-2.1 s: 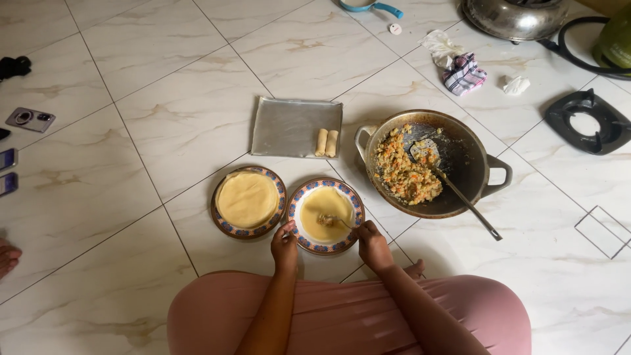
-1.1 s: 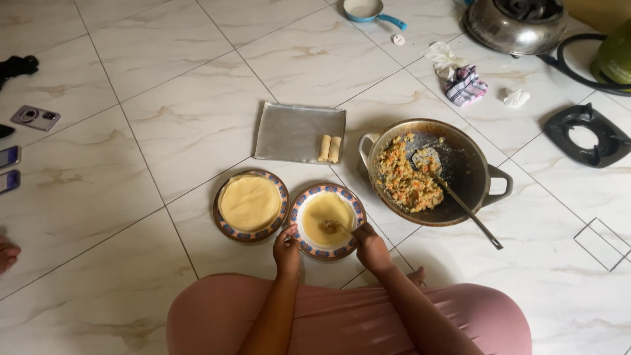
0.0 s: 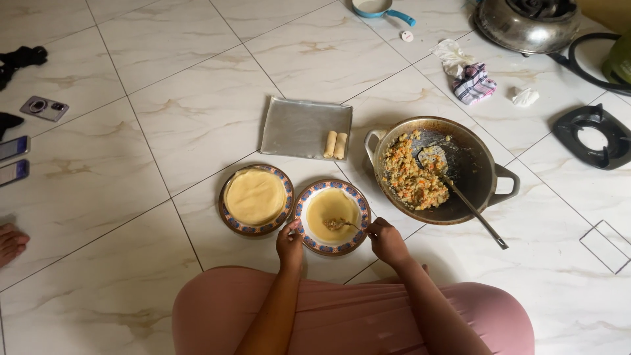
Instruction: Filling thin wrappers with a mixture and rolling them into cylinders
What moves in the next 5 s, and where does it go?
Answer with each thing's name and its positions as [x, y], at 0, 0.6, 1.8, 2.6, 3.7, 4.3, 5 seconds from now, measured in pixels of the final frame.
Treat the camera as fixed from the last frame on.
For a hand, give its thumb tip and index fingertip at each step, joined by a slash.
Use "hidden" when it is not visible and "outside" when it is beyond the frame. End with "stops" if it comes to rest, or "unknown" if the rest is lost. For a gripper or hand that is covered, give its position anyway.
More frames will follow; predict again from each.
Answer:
small metal spoon: [349, 225] [357, 214] [429, 194] [402, 192] [347, 224] stops
left hand: [300, 238]/[300, 220] [302, 241]/[301, 221] [300, 240]/[299, 222] [300, 238]/[298, 223] [301, 240]/[300, 221] [310, 243]/[312, 223] [311, 243]/[312, 223]
right hand: [370, 235]/[368, 234] [373, 230]/[368, 224] [427, 218]/[425, 212] [416, 203]/[415, 201] [363, 237]/[359, 238] stops

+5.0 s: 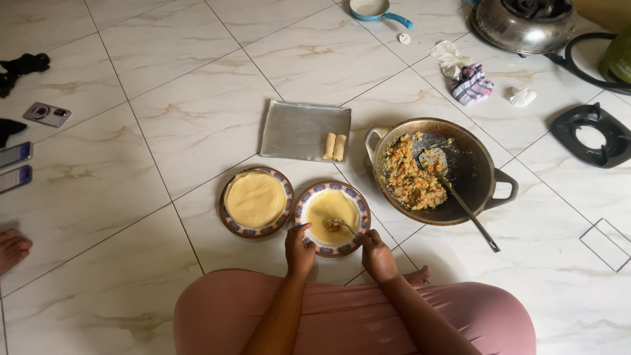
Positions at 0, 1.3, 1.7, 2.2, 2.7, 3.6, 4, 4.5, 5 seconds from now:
small metal spoon: [346, 226] [350, 224] [347, 222] [346, 226] [346, 230] [384, 206] [427, 207] [434, 217] [434, 217]
left hand: [311, 245]/[312, 225] [309, 245]/[310, 223] [308, 246]/[310, 224] [307, 246]/[310, 225] [308, 245]/[309, 224] [308, 246]/[309, 226] [307, 248]/[309, 228] [306, 249]/[307, 229] [316, 255]/[322, 238]
right hand: [364, 241]/[358, 241] [368, 235]/[363, 236] [361, 233]/[355, 230] [361, 232]/[355, 230] [361, 237]/[356, 237] [399, 223]/[398, 218] [439, 227]/[439, 213] [340, 246]/[343, 246] [335, 236]/[339, 235]

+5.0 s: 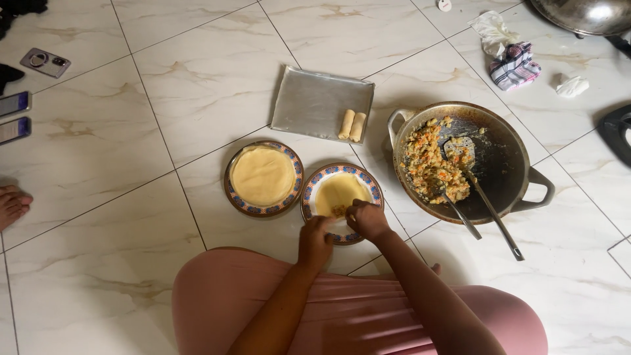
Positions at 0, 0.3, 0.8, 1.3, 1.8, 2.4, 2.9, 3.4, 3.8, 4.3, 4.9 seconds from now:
left hand: [327, 237]/[335, 221] [348, 248]/[350, 223] [357, 248]/[351, 222] [361, 244]/[356, 220] [362, 239]/[357, 218] [362, 242]/[358, 220] [359, 246]/[360, 224] [358, 244]/[359, 224] [336, 226]/[336, 206] [319, 199]/[317, 199] [319, 191]/[318, 195]
right hand: [348, 218]/[352, 217] [350, 210]/[353, 210] [365, 205]/[368, 198] [369, 198]/[366, 194] [363, 199]/[358, 195] [355, 202]/[353, 194] [355, 201]/[347, 196] [366, 202]/[358, 195] [364, 210]/[352, 197] [334, 222]/[333, 212] [338, 222]/[333, 211]

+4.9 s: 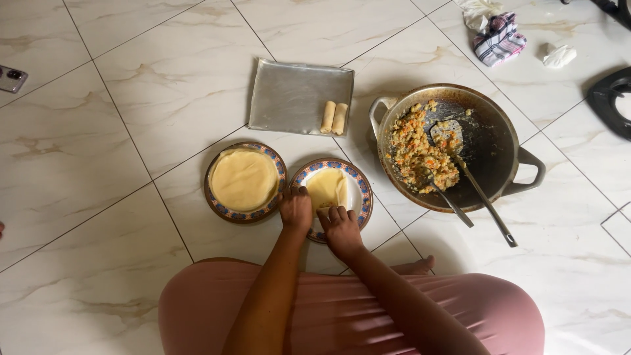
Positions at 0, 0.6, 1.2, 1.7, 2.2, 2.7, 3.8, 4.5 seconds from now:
left hand: [302, 191]/[302, 195] [305, 193]/[302, 194] [307, 194]/[299, 178] [314, 197]/[310, 194] [315, 194]/[311, 183] [318, 191]/[316, 185] [317, 211]/[322, 203] [319, 193]/[323, 196]
right hand: [324, 222]/[318, 211] [326, 224]/[318, 214] [327, 227]/[322, 221] [325, 227]/[320, 219] [325, 228]/[318, 215] [332, 224]/[322, 217] [346, 205]/[343, 207] [342, 192]/[341, 191]

